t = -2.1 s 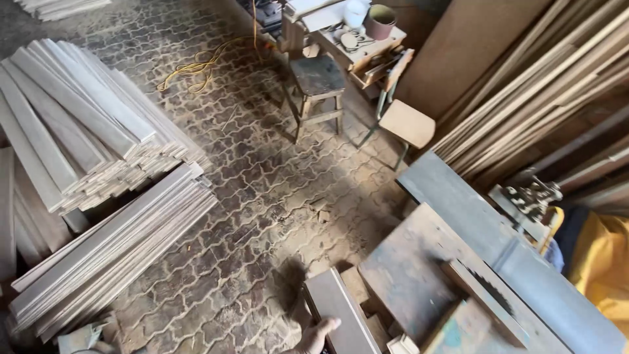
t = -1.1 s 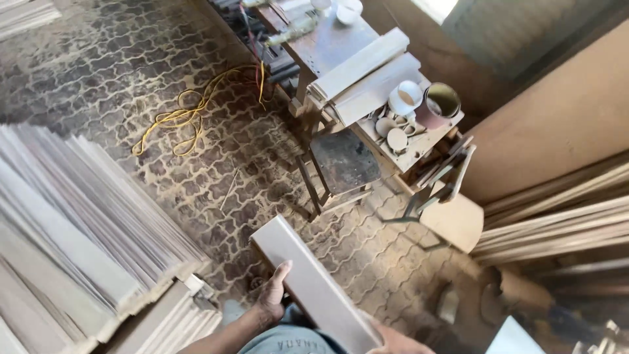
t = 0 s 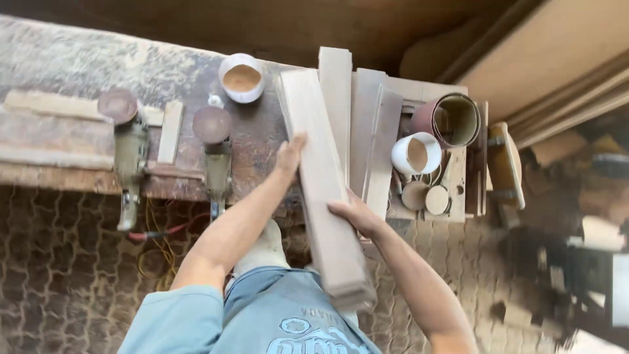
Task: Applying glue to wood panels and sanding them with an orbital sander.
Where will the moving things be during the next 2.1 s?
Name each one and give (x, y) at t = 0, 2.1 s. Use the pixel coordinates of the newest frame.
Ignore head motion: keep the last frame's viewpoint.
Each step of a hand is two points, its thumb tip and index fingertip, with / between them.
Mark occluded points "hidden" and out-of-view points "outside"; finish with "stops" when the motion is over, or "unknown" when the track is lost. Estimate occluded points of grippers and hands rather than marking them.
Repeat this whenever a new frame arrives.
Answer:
left hand: (309, 138)/(296, 145) (482, 334)/(467, 318)
right hand: (325, 208)/(332, 192) outside

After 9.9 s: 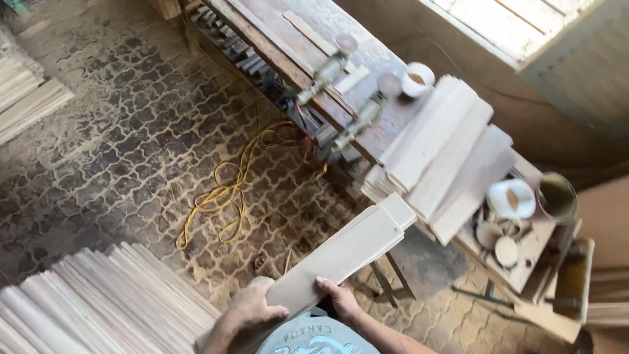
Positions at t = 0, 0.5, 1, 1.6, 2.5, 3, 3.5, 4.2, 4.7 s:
stack of wood panels: (329, 261) (269, 137) (250, 46) (301, 11) (308, 9) stops
pale wood panel: hidden hidden hidden hidden outside (281, 5) (291, 14) stops
green disc sander: (329, 71) (329, 71) (329, 71) (329, 71) (329, 71) (340, 67) (352, 101) (355, 113) (355, 113)
small white glue bottle: hidden hidden (395, 82) (395, 82) (395, 82) (395, 82) (395, 82) (350, 63) (281, 50)
left hand: (284, 314)/(274, 294) (229, 176)/(216, 156) (232, 66)/(222, 48) outside (251, 9)/(256, 5) (262, 15)/(269, 14) (337, 67)/(340, 64) (349, 68)/(354, 67) (269, 60)/(276, 61)
right hand: (320, 283)/(317, 286) (253, 134)/(260, 140) (245, 23)/(246, 35) outside/(298, 12) (272, 53)/(275, 62) (326, 63)/(344, 71) (336, 99)/(359, 102) (337, 78)/(353, 79) (286, 52)/(292, 55)

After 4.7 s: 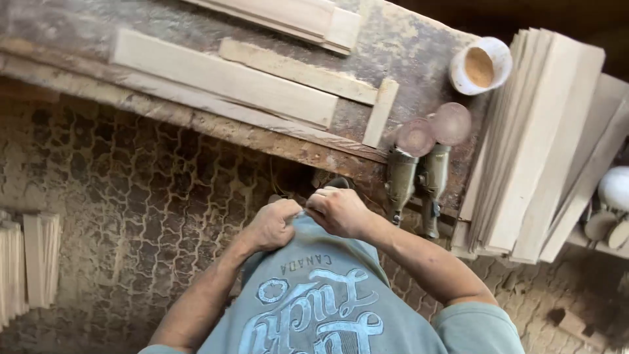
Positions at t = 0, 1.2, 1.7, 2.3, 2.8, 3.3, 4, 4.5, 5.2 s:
small white glue bottle: (298, 211) (285, 204) (280, 177) (282, 155) (294, 134) (316, 126) (310, 127) (289, 133) (277, 136)
left hand: (290, 229)/(297, 221) (296, 215)/(291, 201) (290, 180)/(285, 179) (295, 160)/(284, 149) (302, 137)/(298, 141) (321, 131)/(311, 140) (312, 132)/(307, 141) (296, 140)/(292, 140) (285, 140)/(279, 138)
right hand: (308, 215)/(315, 210) (491, 71)/(486, 66) (489, 62)/(487, 67) (326, 116)/(327, 114) (310, 146)/(327, 113) (319, 159)/(339, 122) (493, 54)/(489, 49) (496, 67)/(497, 70) (315, 126)/(322, 110)

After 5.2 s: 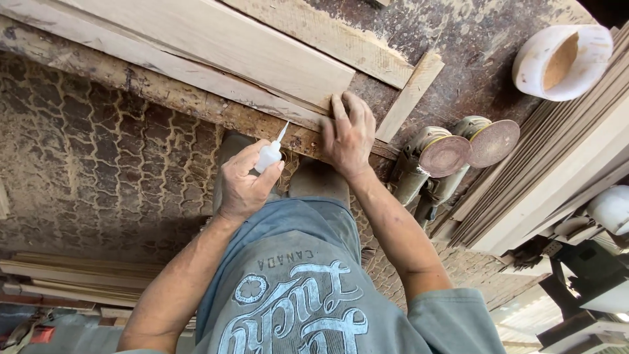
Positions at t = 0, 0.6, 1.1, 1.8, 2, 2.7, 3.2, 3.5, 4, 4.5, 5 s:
small white glue bottle: (269, 154) (261, 158) (301, 128) (288, 127) (230, 129) outside outside outside outside outside outside
left hand: (280, 159)/(272, 153) (273, 160)/(266, 147) (305, 128)/(301, 138) (293, 134)/(286, 134) (240, 133)/(235, 122) outside outside outside outside outside outside
right hand: (320, 116)/(333, 93) (291, 135)/(320, 97) (322, 164)/(347, 123) (325, 168)/(347, 125) (295, 160)/(306, 126) outside outside outside outside outside (221, 39)/outside

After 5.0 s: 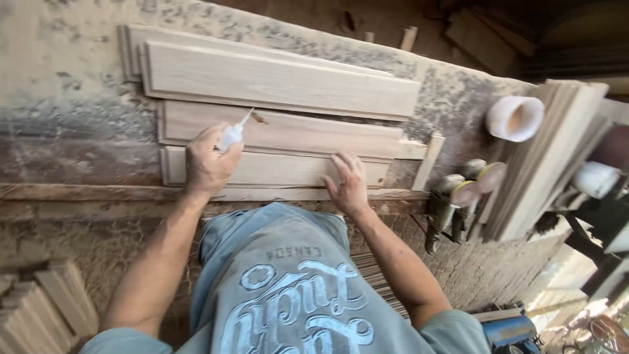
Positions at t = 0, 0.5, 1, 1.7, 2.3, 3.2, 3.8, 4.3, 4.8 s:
small white glue bottle: (231, 137) (289, 177) (327, 190) (205, 189) (190, 172) (237, 138) stops
left hand: (242, 142)/(235, 131) (296, 183)/(288, 171) (333, 195)/(328, 181) (218, 194)/(207, 183) (201, 176)/(193, 166) (243, 141)/(233, 154) stops
right hand: (324, 178)/(332, 157) (515, 127)/(511, 124) (504, 114)/(504, 115) (253, 125)/(255, 113) (208, 160)/(205, 115) (324, 165)/(361, 138) stops

